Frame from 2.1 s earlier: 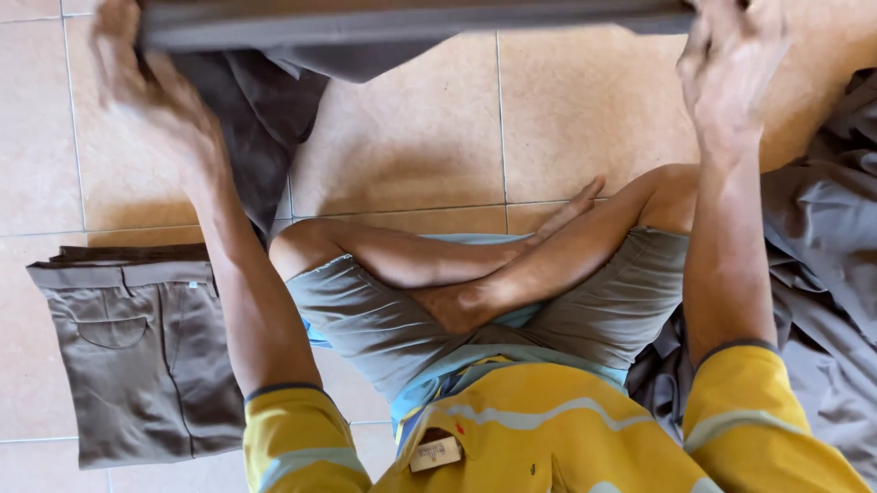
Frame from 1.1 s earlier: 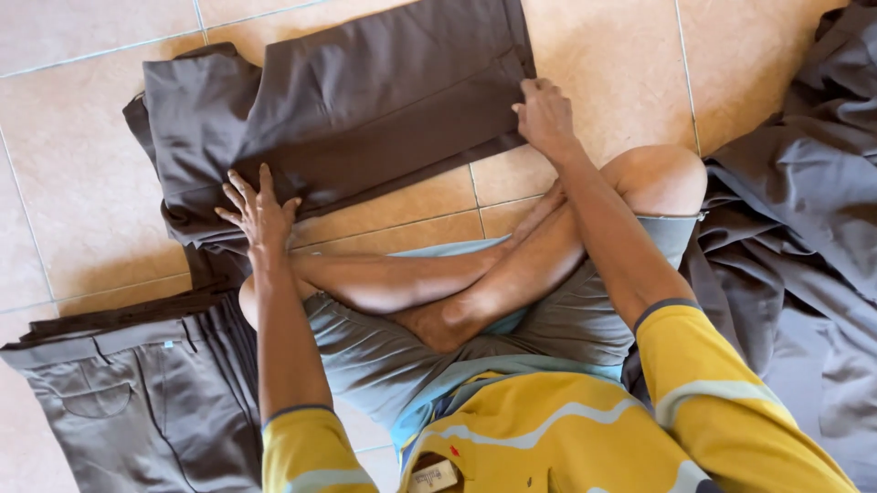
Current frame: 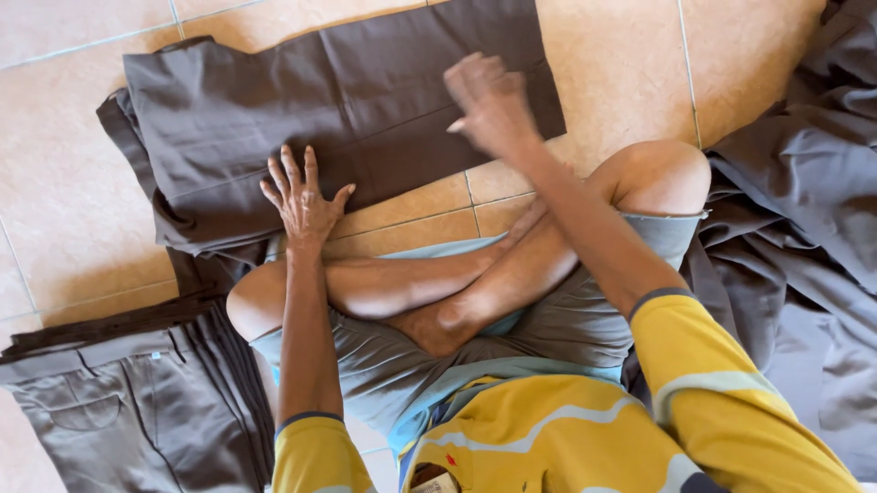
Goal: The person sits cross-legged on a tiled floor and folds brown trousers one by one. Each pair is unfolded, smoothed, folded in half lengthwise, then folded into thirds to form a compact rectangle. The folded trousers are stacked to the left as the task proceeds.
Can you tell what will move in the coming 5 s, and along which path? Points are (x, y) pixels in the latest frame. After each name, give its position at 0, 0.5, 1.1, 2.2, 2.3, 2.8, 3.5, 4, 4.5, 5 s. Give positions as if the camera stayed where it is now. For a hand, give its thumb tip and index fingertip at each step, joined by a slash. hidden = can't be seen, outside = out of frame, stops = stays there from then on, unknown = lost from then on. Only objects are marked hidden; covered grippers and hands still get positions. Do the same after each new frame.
brown trousers: (329, 123) (334, 121) (335, 118) (312, 130) (314, 130) (364, 112) (333, 117) (297, 127) (361, 130) (366, 123)
left hand: (353, 184)/(309, 149) (356, 189)/(308, 151) (355, 187)/(307, 148) (370, 196)/(328, 154) (367, 193)/(324, 152) (381, 201)/(354, 157) (368, 204)/(372, 202) (367, 204)/(372, 204) (340, 174)/(314, 165) (342, 163)/(326, 145)
right hand: (457, 127)/(462, 68) (456, 93)/(463, 47) (536, 54)/(558, 44) (500, 72)/(528, 62) (505, 79)/(521, 70) (574, 61)/(625, 28) (535, 6)/(531, 1) (458, 69)/(462, 55) (565, 60)/(589, 59) (576, 61)/(602, 79)

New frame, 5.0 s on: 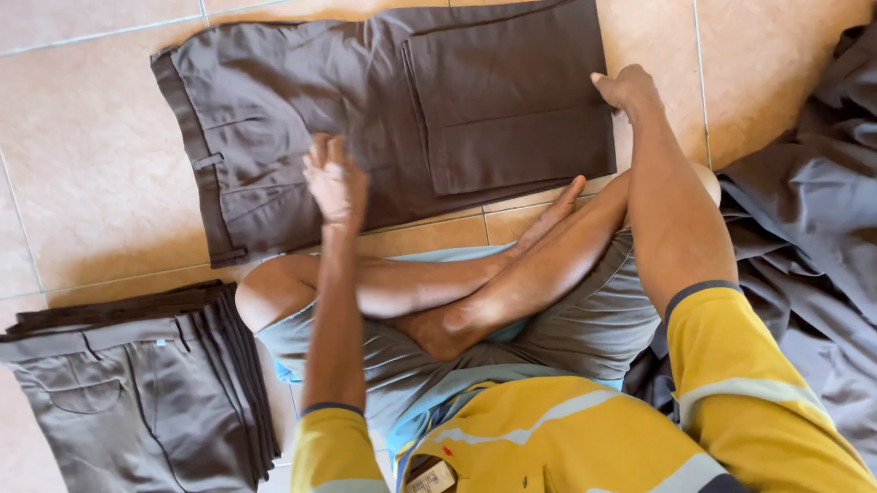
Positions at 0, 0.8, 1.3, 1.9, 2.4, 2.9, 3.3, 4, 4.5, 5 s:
brown trousers: (384, 123) (381, 124) (386, 123) (446, 120) (345, 146) (374, 120) (390, 106) (374, 117) (377, 114) (380, 122)
left hand: (357, 161)/(343, 143) (400, 158)/(391, 155) (408, 154)/(400, 157) (468, 174)/(458, 161) (411, 199)/(430, 174) (445, 185)/(445, 191) (314, 177)/(287, 186) (310, 190)/(280, 196) (312, 204)/(282, 197) (351, 170)/(311, 153)
right hand: (595, 76)/(619, 96) (572, 73)/(590, 82) (572, 110)/(589, 102) (644, 6)/(659, 9) (300, 106)/(312, 92) (470, 133)/(483, 134) (496, 110)/(503, 122) (477, 121)/(493, 131) (477, 119)/(493, 129) (347, 140)/(345, 95)

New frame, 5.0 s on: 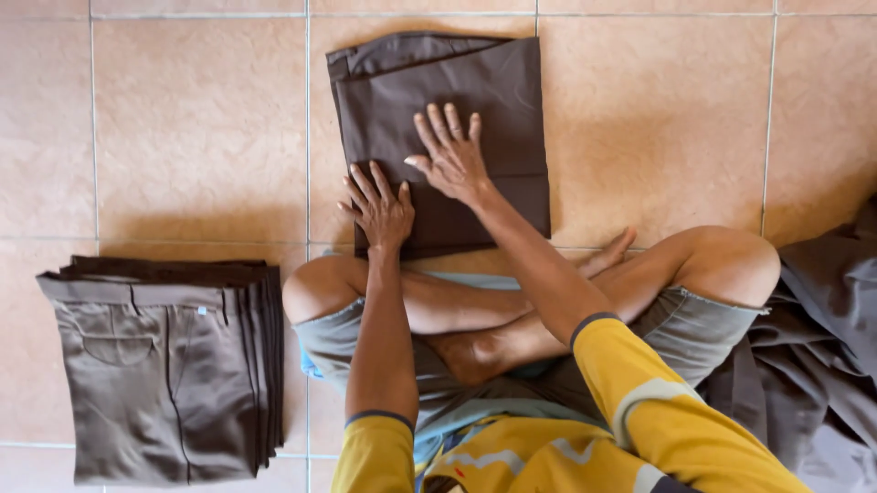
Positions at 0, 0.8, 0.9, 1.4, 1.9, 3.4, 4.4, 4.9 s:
brown trousers: (445, 144) (442, 144) (441, 147) (440, 137) (357, 125) (476, 127) (512, 130) (490, 140)
left hand: (406, 183)/(373, 161) (404, 183)/(370, 164) (394, 185)/(361, 166) (371, 166)/(354, 157) (404, 58)/(393, 60) (418, 196)/(408, 200) (371, 147)/(373, 146) (411, 170)/(385, 154)
right hand: (411, 155)/(419, 113) (480, 162)/(488, 119) (496, 157)/(510, 117) (486, 154)/(505, 128) (462, 15)/(402, 12) (590, 132)/(602, 122) (506, 250)/(508, 251) (489, 245)/(489, 240)

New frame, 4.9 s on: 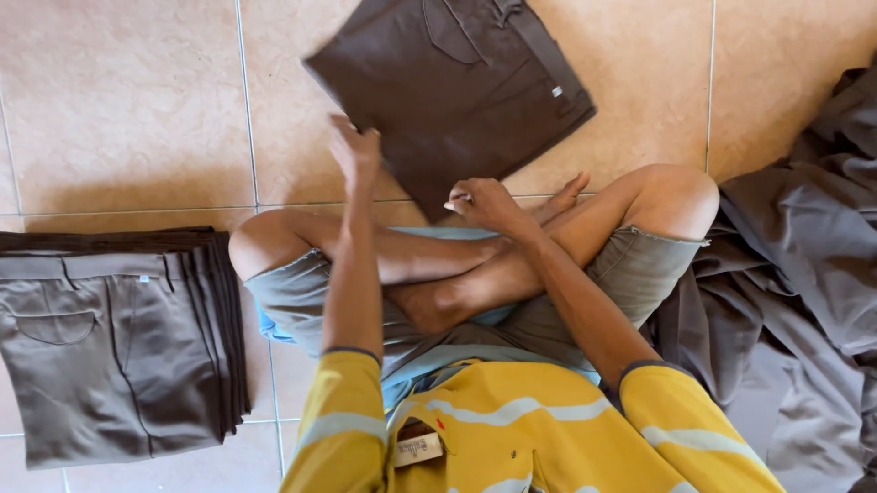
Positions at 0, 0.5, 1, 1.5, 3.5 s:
brown trousers: (449, 93) (416, 81) (417, 78) (424, 83) (251, 143)
left hand: (372, 131)/(343, 114) (390, 139)/(345, 105) (395, 135)/(350, 109) (346, 113)/(313, 122) (150, 206)/(149, 235)
right hand: (454, 200)/(455, 196) (526, 118)/(541, 113) (491, 91)/(511, 59) (503, 48)/(531, 49) (304, 2)/(314, 7)

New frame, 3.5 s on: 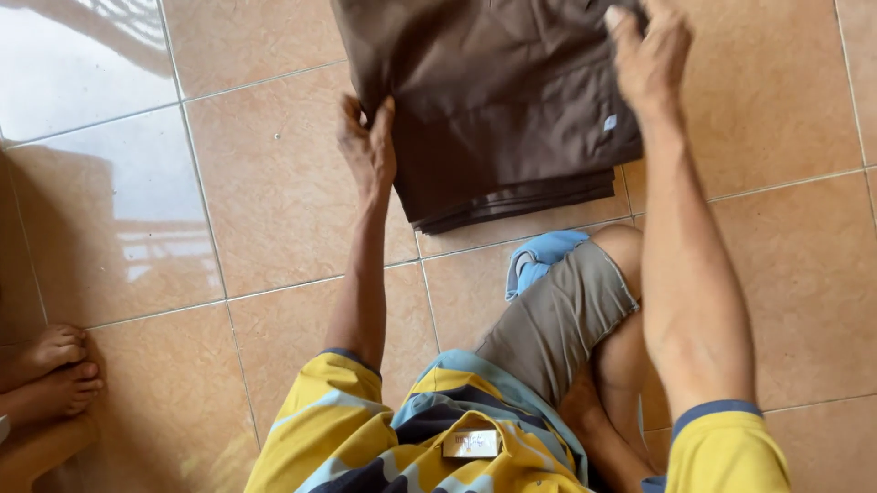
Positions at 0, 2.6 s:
left hand: (386, 100)/(366, 123) (800, 145)/(817, 40)
right hand: (616, 9)/(616, 16) (821, 196)/outside

